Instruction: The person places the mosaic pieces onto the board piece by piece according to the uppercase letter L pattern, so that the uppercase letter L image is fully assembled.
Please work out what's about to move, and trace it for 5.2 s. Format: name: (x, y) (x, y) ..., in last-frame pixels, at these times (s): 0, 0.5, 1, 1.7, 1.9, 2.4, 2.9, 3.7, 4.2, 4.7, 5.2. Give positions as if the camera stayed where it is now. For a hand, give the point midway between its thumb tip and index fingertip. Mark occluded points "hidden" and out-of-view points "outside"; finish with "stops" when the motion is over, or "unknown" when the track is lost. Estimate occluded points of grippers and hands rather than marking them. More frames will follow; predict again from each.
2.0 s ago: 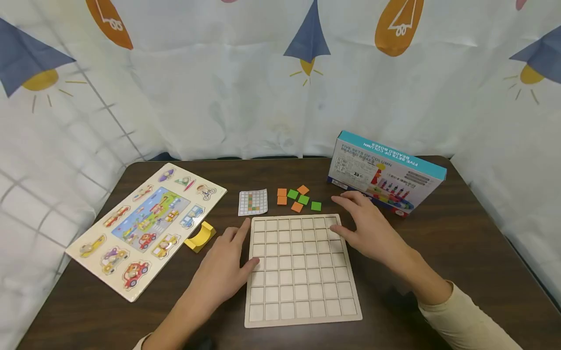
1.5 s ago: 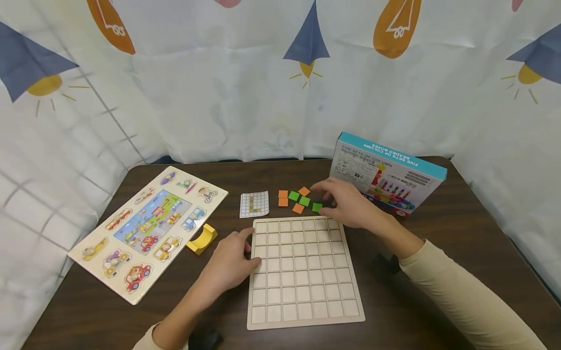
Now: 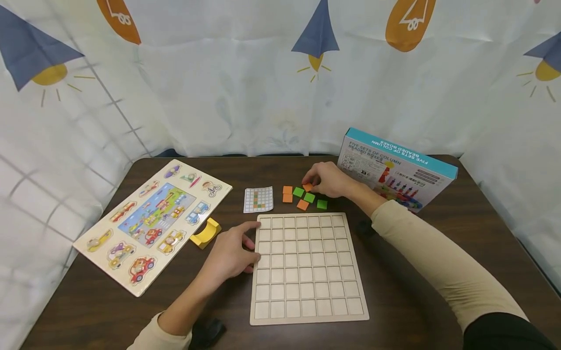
orange square tile: (308, 187) (308, 187) (309, 186) (310, 189) (310, 190) (306, 201) (295, 219) (290, 232) stops
right hand: (299, 188) (300, 188) (302, 186) (303, 190) (303, 191) (299, 202) (287, 223) (281, 236) stops

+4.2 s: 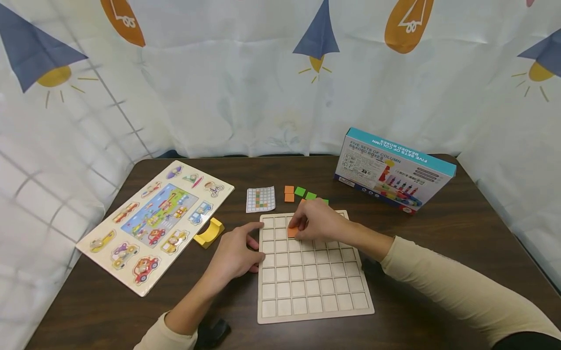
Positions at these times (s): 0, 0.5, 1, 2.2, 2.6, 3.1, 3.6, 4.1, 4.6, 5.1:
green square tile: hidden hidden hidden (323, 203) (324, 203) (323, 202) (324, 201) (322, 202) (317, 207) (308, 218)
right hand: (284, 235) (284, 236) (286, 233) (316, 202) (316, 204) (316, 203) (317, 202) (315, 203) (310, 210) (301, 221)

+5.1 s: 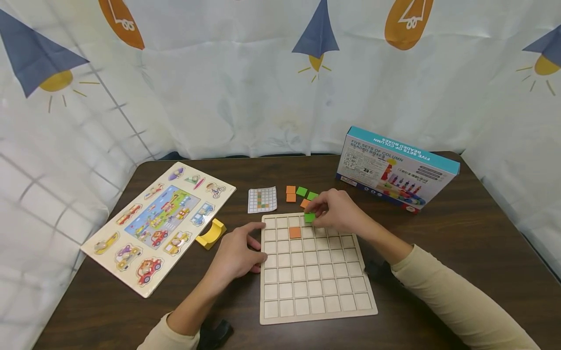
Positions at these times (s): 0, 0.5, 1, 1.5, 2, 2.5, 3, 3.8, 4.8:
green square tile: (309, 218) (303, 230) (296, 243) stops
right hand: (302, 222) (295, 234) (290, 247) (289, 248) (289, 249) (290, 245) (297, 232) (304, 211) (299, 207)

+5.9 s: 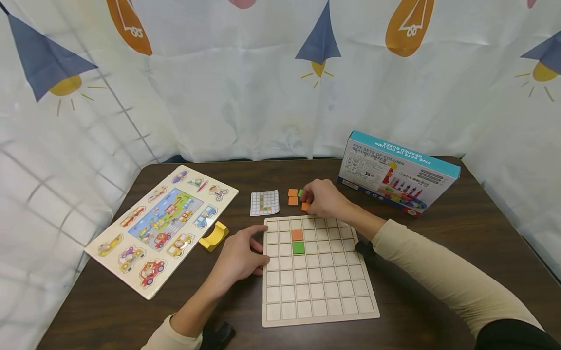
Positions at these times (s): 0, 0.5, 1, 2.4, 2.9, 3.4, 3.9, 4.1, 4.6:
orange square tile: (305, 207) (306, 207) (308, 209) (307, 229) (305, 241) (303, 254) (300, 261) stops
right hand: (298, 209) (299, 210) (300, 212) (297, 234) (296, 247) (294, 260) (292, 266) stops

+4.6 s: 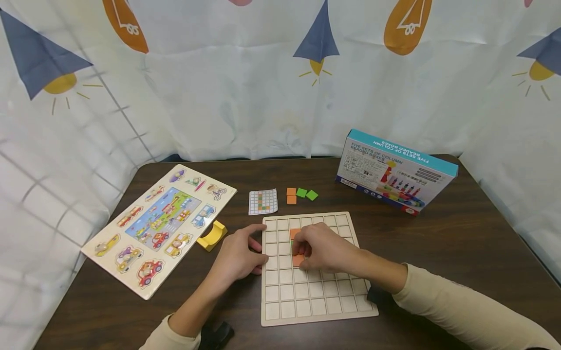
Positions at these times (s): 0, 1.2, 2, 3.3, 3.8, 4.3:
right hand: (289, 265) (299, 226) (305, 200) stops

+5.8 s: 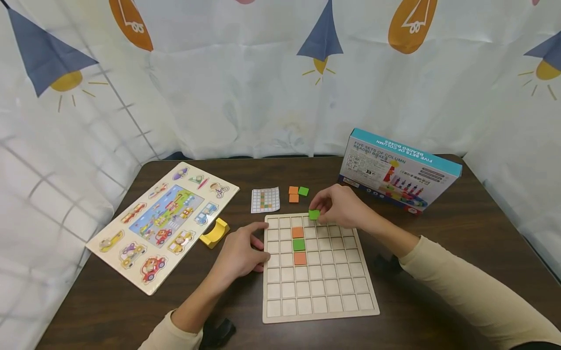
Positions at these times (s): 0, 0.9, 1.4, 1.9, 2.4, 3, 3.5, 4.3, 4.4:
green square tile: (314, 215) (309, 241) (306, 254) (302, 266) (302, 271) stops
right hand: (308, 218) (303, 246) (299, 261) (297, 270) (295, 276) (293, 278) (292, 277) (294, 269) (293, 267)

